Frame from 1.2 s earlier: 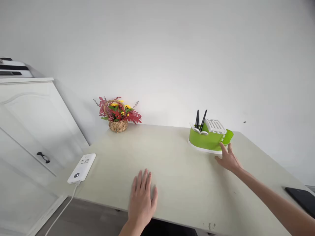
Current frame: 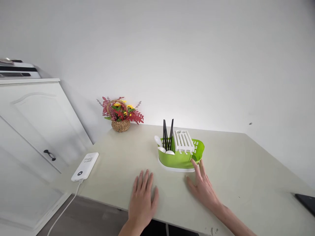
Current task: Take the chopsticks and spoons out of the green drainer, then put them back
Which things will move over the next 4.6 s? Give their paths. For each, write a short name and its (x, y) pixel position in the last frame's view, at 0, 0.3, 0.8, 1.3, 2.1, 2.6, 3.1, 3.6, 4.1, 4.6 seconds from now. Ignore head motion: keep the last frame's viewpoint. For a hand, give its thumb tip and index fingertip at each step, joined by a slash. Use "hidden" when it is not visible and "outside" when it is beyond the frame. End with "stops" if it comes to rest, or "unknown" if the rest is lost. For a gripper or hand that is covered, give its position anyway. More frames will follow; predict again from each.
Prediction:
bunch of black chopsticks: (167, 136) (167, 136) (167, 136) (169, 138) (150, 118) (131, 143) (113, 167) (118, 169) (124, 168) (128, 167)
left hand: (156, 190)/(154, 173) (155, 190)/(154, 174) (149, 174)/(148, 166) (173, 124)/(170, 128) (128, 103)/(134, 105) unknown
right hand: (190, 176)/(191, 160) (190, 182)/(192, 165) (202, 189)/(208, 171) (202, 188)/(207, 171) (201, 189)/(205, 174) (200, 192)/(204, 176) (201, 192)/(204, 179) (201, 192)/(203, 180) unknown

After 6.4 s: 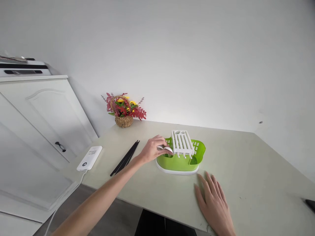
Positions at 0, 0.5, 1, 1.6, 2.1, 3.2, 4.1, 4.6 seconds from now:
green utensil drainer: (180, 156) (180, 156) (180, 156) (180, 156) (180, 156) (180, 156) (180, 154) (160, 132)
bunch of white spoons: (165, 149) (164, 145) (150, 124) (138, 155) (139, 159) stops
left hand: (173, 154)/(169, 151) (170, 146)/(166, 143) (143, 111)/(142, 117) (146, 145)/(140, 147) (151, 152)/(146, 150) (142, 139)/(141, 140) (202, 161)/(197, 142) (162, 125)/(165, 118)

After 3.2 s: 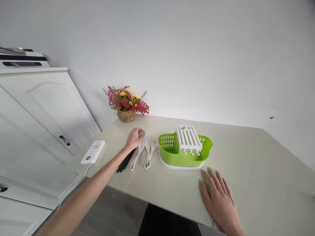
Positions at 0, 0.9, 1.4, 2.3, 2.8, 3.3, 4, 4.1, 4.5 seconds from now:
green utensil drainer: (185, 151) (185, 148) (164, 125) (149, 124) stops
bunch of black chopsticks: (127, 158) (127, 158) (127, 158) (127, 158) (127, 158) (129, 151) (132, 147) stops
left hand: (145, 132)/(144, 133) (210, 155)/(204, 136) (166, 119)/(170, 111) (164, 139)/(167, 134) (162, 180)/(163, 189) (128, 160)/(123, 152) (126, 158)/(127, 153) (125, 157)/(126, 152) (121, 158)/(124, 154)

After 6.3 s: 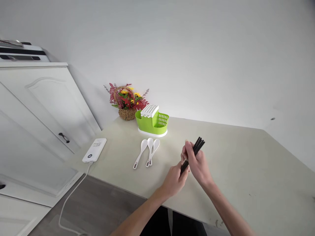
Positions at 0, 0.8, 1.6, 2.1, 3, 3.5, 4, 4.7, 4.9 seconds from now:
bunch of black chopsticks: (192, 155) (184, 159) (186, 162) (186, 169) stops
bunch of white spoons: (148, 151) (148, 151) (148, 151) (152, 148) (150, 148) (162, 151) (211, 163) (216, 160) (212, 159)
left hand: (189, 168)/(188, 174) (184, 176)/(183, 160) (189, 173)/(186, 158) (152, 156)/(144, 146) (146, 157)/(146, 151) (155, 161)/(158, 156) (201, 179)/(204, 170) (213, 177)/(213, 157) (212, 178)/(211, 161)
right hand: (187, 141)/(186, 155) (183, 149)/(184, 149) (191, 156)/(191, 151) (195, 159)/(193, 157) (195, 160)/(194, 159) (196, 159)/(194, 158) (211, 152)/(204, 148) stops

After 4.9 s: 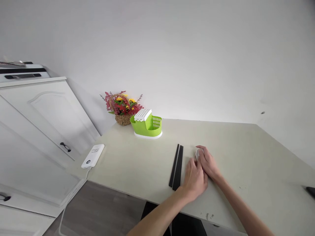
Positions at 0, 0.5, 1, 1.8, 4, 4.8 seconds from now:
green utensil drainer: (146, 126) (146, 126) (146, 126) (146, 126) (166, 127) (194, 130)
bunch of white spoons: (198, 157) (197, 158) (201, 162) (202, 163) (203, 167) (203, 167)
left hand: (204, 176)/(202, 159) (208, 175)/(199, 158) (213, 177)/(202, 158) (209, 171)/(202, 159) (166, 116)/(166, 119) (203, 123)/(203, 120)
right hand: (200, 151)/(196, 148) (202, 151)/(196, 149) (208, 154)/(203, 157) (211, 155)/(206, 155) (225, 160)/(224, 157) (225, 158)/(223, 157)

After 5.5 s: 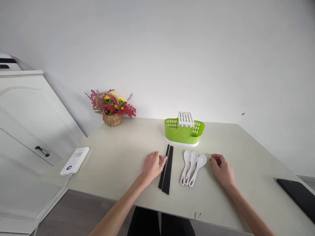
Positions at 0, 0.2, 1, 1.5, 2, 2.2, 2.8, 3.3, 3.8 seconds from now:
pair of black chopsticks: (164, 167) (164, 168) (159, 154) (159, 139) (156, 143) (158, 143) (157, 143) (161, 145) (162, 147)
left hand: (164, 158)/(162, 161) (165, 161)/(162, 163) (151, 162)/(155, 163) (159, 143)/(159, 143) (158, 148)/(157, 146) (159, 149)/(158, 147) (159, 149)/(159, 147) (161, 151)/(163, 151) (164, 155)/(164, 155)
right hand: (213, 160)/(211, 157) (212, 160)/(211, 158) (213, 160)/(212, 158) (213, 161)/(212, 158) (212, 161)/(211, 159) (212, 162)/(211, 159) (204, 152)/(204, 149) (161, 137)/(163, 138) (163, 135)/(166, 139)

